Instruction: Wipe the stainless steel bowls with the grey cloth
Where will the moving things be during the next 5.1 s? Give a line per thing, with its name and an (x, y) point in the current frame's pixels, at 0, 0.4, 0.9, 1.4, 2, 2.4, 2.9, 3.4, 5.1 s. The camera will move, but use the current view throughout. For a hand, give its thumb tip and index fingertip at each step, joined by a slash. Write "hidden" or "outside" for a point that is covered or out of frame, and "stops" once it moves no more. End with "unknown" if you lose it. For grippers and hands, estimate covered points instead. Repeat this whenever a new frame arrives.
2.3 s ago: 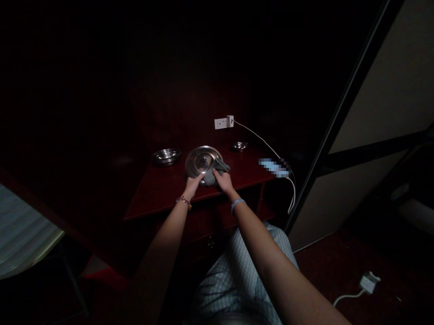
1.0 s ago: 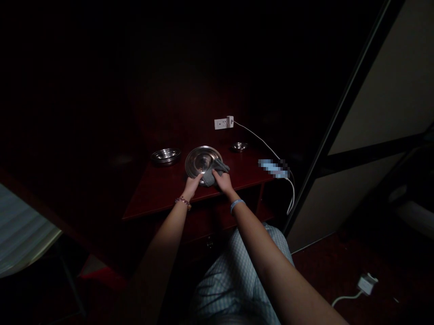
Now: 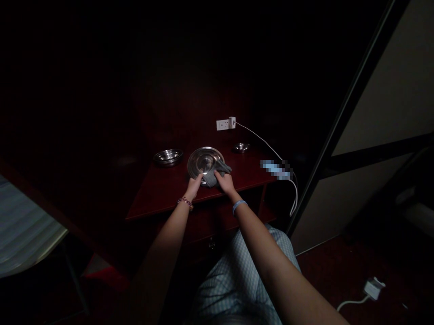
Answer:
right hand: (215, 170)/(213, 176) (215, 170)/(213, 175) (215, 170)/(213, 172) (215, 170)/(213, 174) (215, 170)/(213, 173) (213, 171)/(213, 169) (216, 166)/(216, 167) (219, 165)/(217, 168) unknown

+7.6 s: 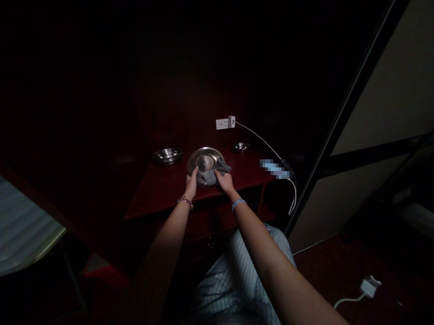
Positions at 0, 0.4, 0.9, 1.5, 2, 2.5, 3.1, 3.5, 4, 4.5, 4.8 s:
left hand: (197, 167)/(197, 166) (205, 170)/(205, 167) (204, 172)/(207, 170) (201, 171)/(202, 169) (197, 168)/(197, 165) (200, 169)/(200, 166) (200, 170)/(200, 169) (199, 173)/(198, 174) (198, 174)/(196, 175) (198, 173)/(198, 172) (199, 172)/(201, 174)

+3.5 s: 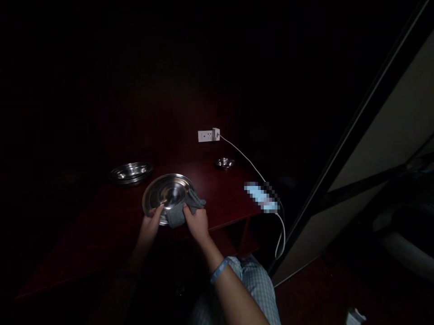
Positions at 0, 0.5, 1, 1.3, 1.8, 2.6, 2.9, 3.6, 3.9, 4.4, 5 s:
large stainless steel bowl: (168, 198) (167, 198) (170, 196) (170, 198) (169, 194) (172, 189) (172, 189) (173, 192) stops
grey cloth: (182, 209) (181, 210) (181, 209) (183, 210) (183, 201) (184, 200) (185, 199) stops
left hand: (163, 203)/(164, 203) (163, 205)/(162, 204) (162, 204)/(164, 200) (162, 204)/(166, 205) (161, 202)/(166, 202) (165, 199)/(169, 195) (164, 201)/(168, 197) (165, 201)/(168, 199) (166, 202)/(169, 201) (164, 202)/(167, 196) (162, 196)/(165, 193)
right hand: (185, 204)/(182, 205) (183, 205)/(181, 210) (183, 204)/(183, 210) (184, 206)/(183, 209) (180, 198)/(181, 203) (184, 195)/(184, 197) (185, 197)/(184, 201) (185, 197)/(184, 201) stops

